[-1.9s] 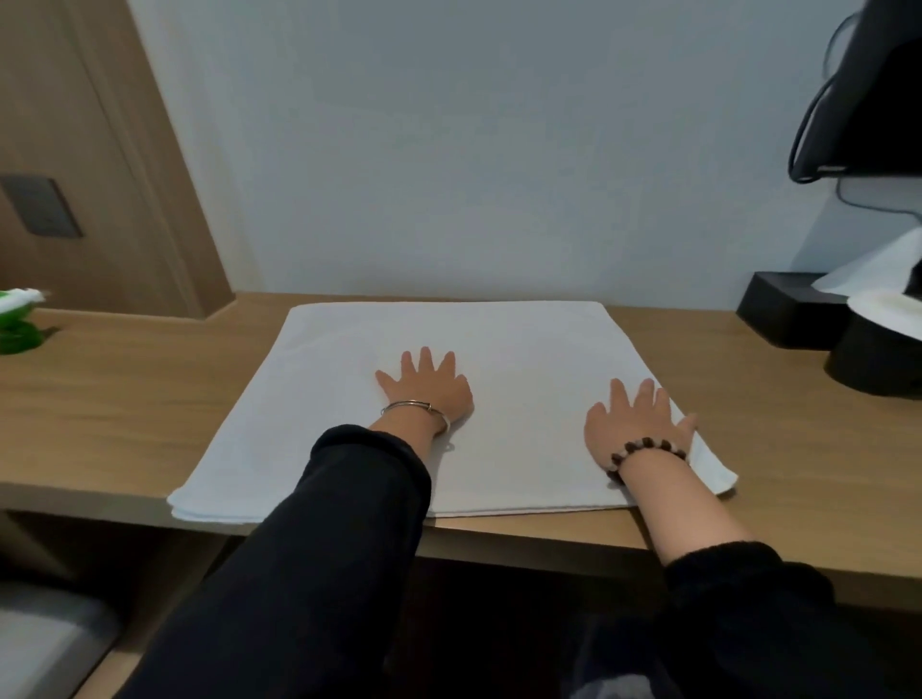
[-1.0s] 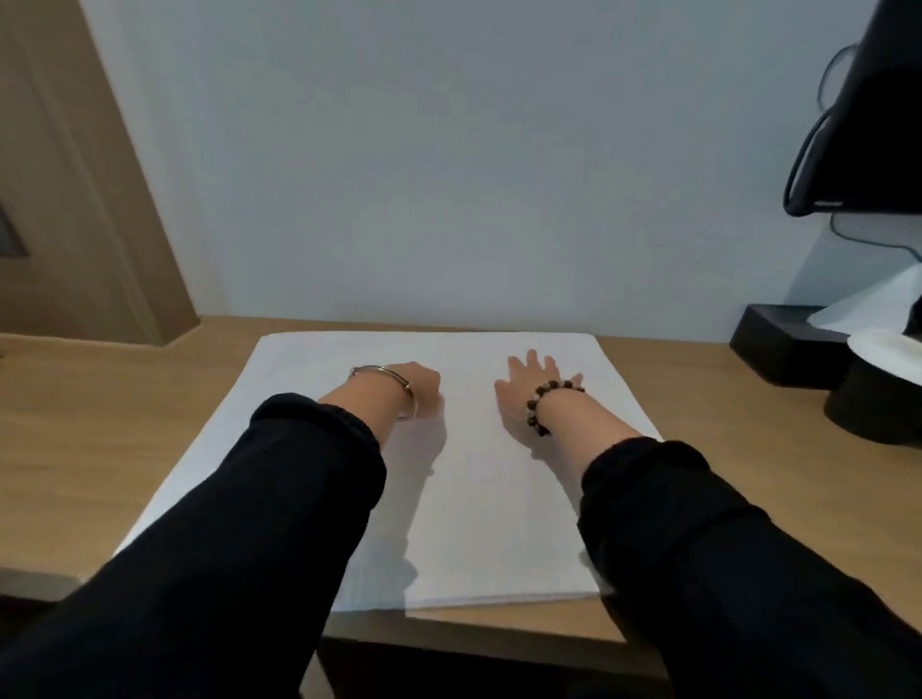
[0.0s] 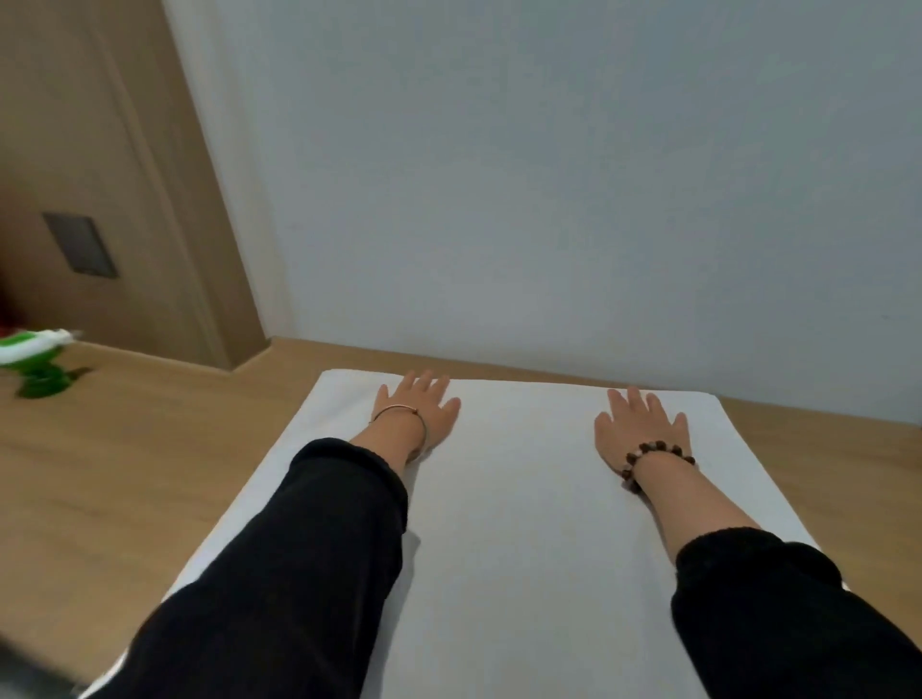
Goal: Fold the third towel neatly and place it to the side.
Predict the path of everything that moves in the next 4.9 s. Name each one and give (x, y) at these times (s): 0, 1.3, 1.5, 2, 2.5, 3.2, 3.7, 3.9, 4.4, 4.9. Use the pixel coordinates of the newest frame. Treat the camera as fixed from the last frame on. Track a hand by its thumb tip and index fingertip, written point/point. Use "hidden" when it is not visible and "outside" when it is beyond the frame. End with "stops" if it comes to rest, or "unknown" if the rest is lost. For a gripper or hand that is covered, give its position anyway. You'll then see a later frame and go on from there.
white towel: (504, 512) (504, 512) (504, 512) (504, 512) (483, 623) (560, 604) (539, 587) stops
left hand: (450, 396)/(441, 371) (373, 463)/(376, 425) (296, 469)/(294, 435) (422, 531)/(418, 476) (418, 496)/(418, 441) (493, 455)/(478, 419) (461, 434)/(437, 402) (466, 444)/(464, 408) (488, 449)/(489, 413) (430, 427)/(443, 407)
right hand: (609, 411)/(616, 386) (414, 467)/(428, 429) (482, 462)/(495, 426) (518, 470)/(527, 448) (578, 543)/(611, 599) (622, 452)/(633, 422) (611, 440)/(641, 416) (557, 452)/(555, 418) (577, 450)/(576, 408) (644, 440)/(657, 413)

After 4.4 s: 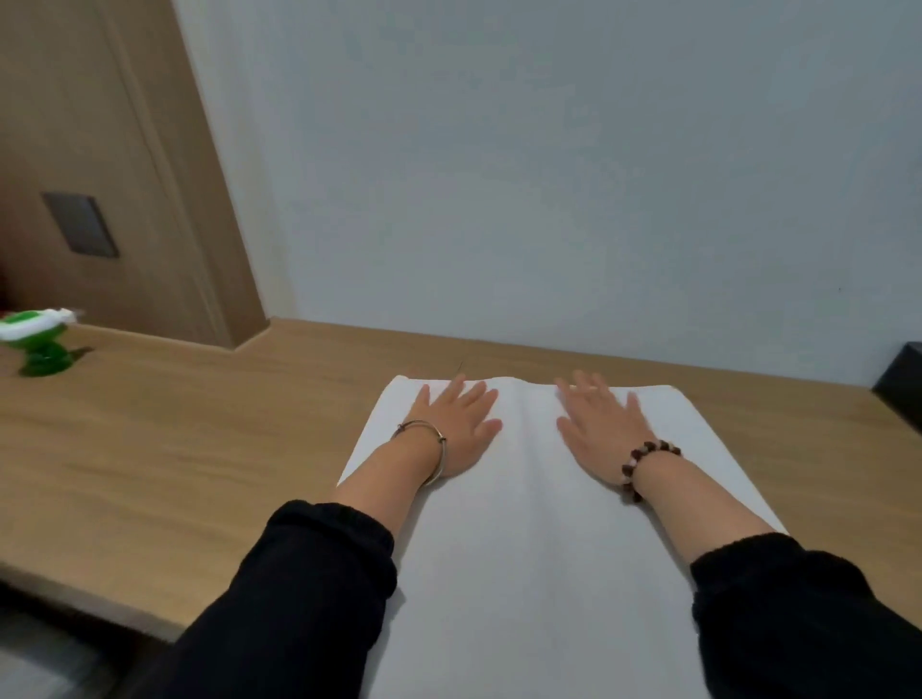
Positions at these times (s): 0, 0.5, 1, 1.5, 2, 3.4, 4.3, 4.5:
white towel: (536, 519) (536, 519) (548, 508) (548, 438) (571, 519) stops
left hand: (487, 412)/(486, 382) (431, 396)/(442, 379) (429, 402)/(425, 385) (422, 300)/(425, 291) (423, 365)/(418, 377) (527, 443)/(518, 441) (514, 442)/(507, 454) (511, 448)/(509, 452)
right hand: (567, 412)/(566, 376) (628, 405)/(640, 382) (639, 404)/(662, 391) (675, 301)/(664, 296) (727, 379)/(705, 376) (614, 434)/(601, 433) (634, 447)/(614, 455) (669, 437)/(649, 450)

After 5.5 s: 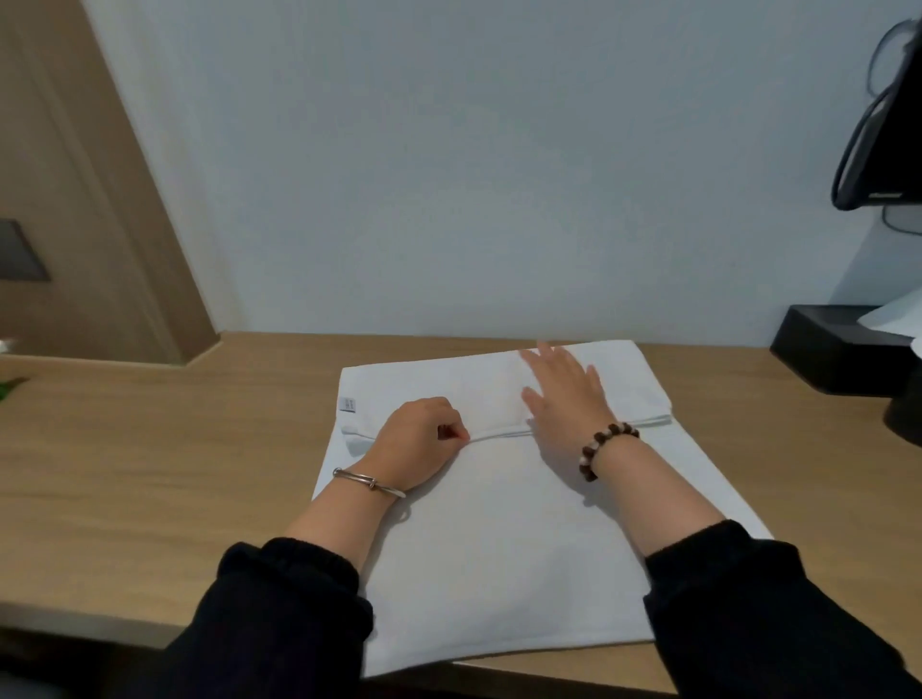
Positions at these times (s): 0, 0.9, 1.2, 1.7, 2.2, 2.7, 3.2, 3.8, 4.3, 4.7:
white towel: (511, 483) (493, 480) (497, 480) (515, 476) (515, 476) (435, 490) (410, 514) (390, 470) (376, 483) (366, 474)
left hand: (461, 436)/(461, 438) (350, 441)/(360, 441) (364, 434)/(348, 448) (454, 397)/(443, 366) (447, 399)/(448, 366) (377, 399)/(376, 376) (481, 425)/(470, 387) (540, 490)/(535, 430) (557, 503)/(532, 425) (509, 479)/(501, 420)
right hand: (531, 392)/(525, 350) (500, 420)/(501, 388) (500, 420)/(500, 389) (510, 404)/(518, 401) (561, 374)/(560, 351) (513, 420)/(515, 429) (593, 441)/(581, 422) (600, 430)/(591, 437) (560, 390)/(578, 422) (564, 399)/(593, 434)

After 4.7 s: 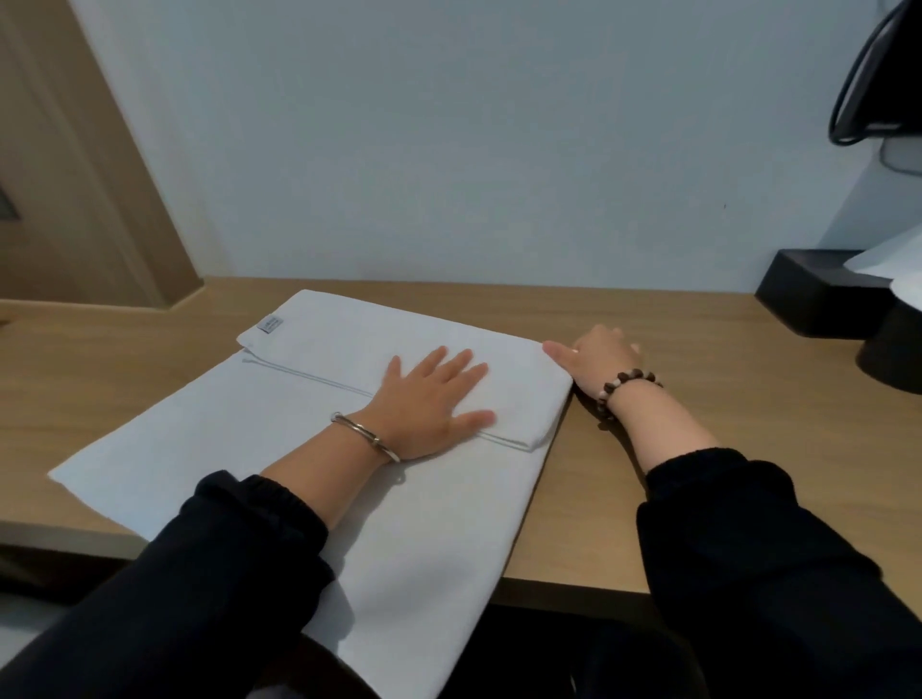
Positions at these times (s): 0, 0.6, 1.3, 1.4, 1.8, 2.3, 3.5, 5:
white towel: (353, 411) (426, 429) (448, 447) (448, 447) (451, 446) (451, 448) (347, 334) (386, 358)
left hand: (490, 413)/(485, 360) (379, 362)/(367, 355) (280, 371)/(280, 342) (236, 379)/(256, 350) (265, 367)/(274, 366) (365, 368)/(358, 340) (212, 262)/(217, 252) (288, 414)/(320, 364)
right hand: (548, 341)/(576, 375) (522, 376)/(511, 328) (398, 349)/(411, 321) (398, 348)/(411, 320) (400, 349)/(409, 322) (400, 350)/(410, 322) (397, 230)/(394, 221) (466, 352)/(433, 320)

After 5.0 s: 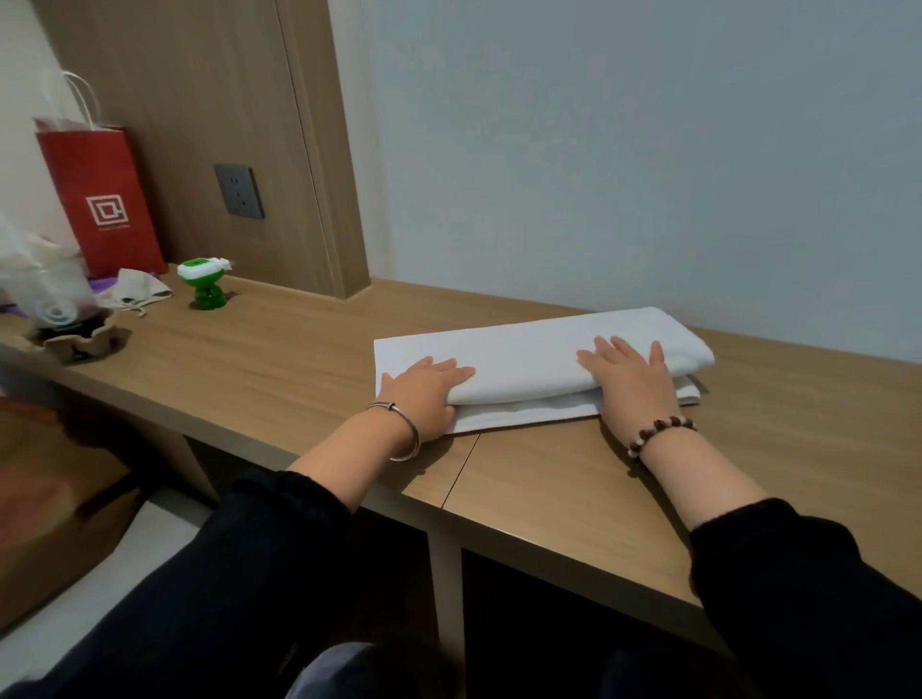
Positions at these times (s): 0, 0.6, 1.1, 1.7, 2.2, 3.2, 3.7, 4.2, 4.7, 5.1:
white towel: (533, 368) (530, 368) (527, 372) (522, 364) (532, 367) (524, 364) (509, 363) stops
left hand: (443, 400)/(473, 363) (421, 378)/(464, 352) (467, 406)/(481, 366) (493, 396)/(492, 362) (498, 406)/(509, 365) (386, 416)/(373, 353) (384, 414)/(404, 378) (425, 360)/(416, 369) (470, 369)/(467, 342) (426, 356)/(412, 335)
right hand: (609, 375)/(579, 341) (572, 398)/(588, 336) (579, 394)/(552, 360) (551, 393)/(527, 371) (590, 362)/(605, 367) (433, 388)/(411, 372) (430, 411)/(406, 380) (535, 379)/(530, 357) (501, 355)/(505, 332) (606, 352)/(621, 333)

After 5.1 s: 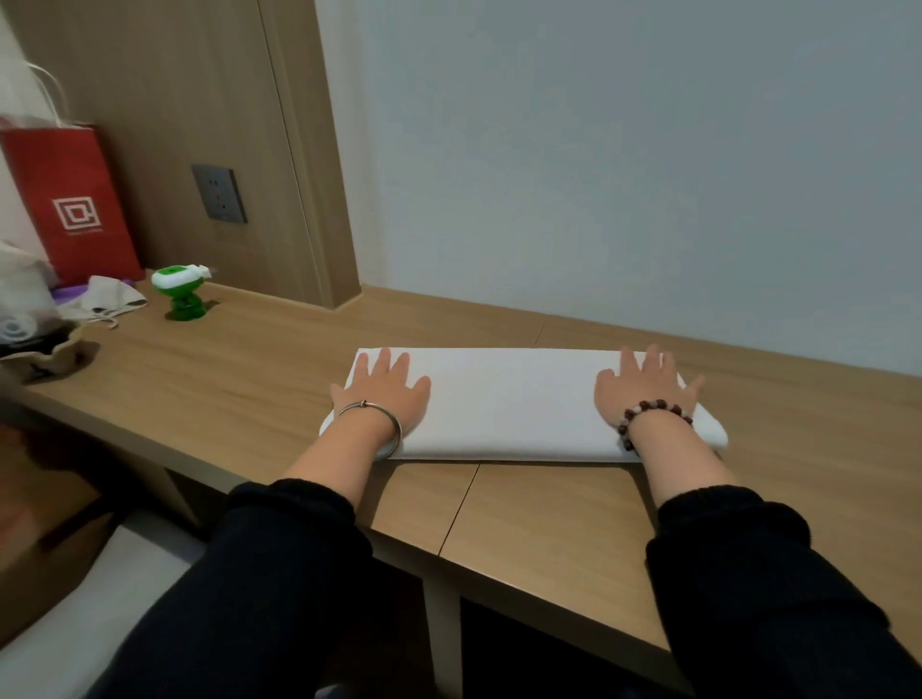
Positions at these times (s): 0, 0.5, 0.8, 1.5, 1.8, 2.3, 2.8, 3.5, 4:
white towel: (519, 404) (519, 404) (519, 404) (478, 446) (547, 412) (507, 170) (505, 395) stops
left hand: (420, 374)/(405, 350) (444, 394)/(451, 372) (455, 451)/(449, 394) (369, 491)/(396, 461) (364, 358)/(401, 339) (535, 272)/(452, 168) (437, 436)/(455, 404) (432, 415)/(427, 392) (365, 407)/(372, 409)
right hand: (614, 369)/(628, 347) (485, 449)/(486, 387) (479, 422)/(482, 396) (436, 521)/(437, 433) (450, 392)/(437, 367) (544, 133)/(556, 141) (589, 360)/(590, 393) (564, 370)/(551, 366) (567, 390)/(558, 391)

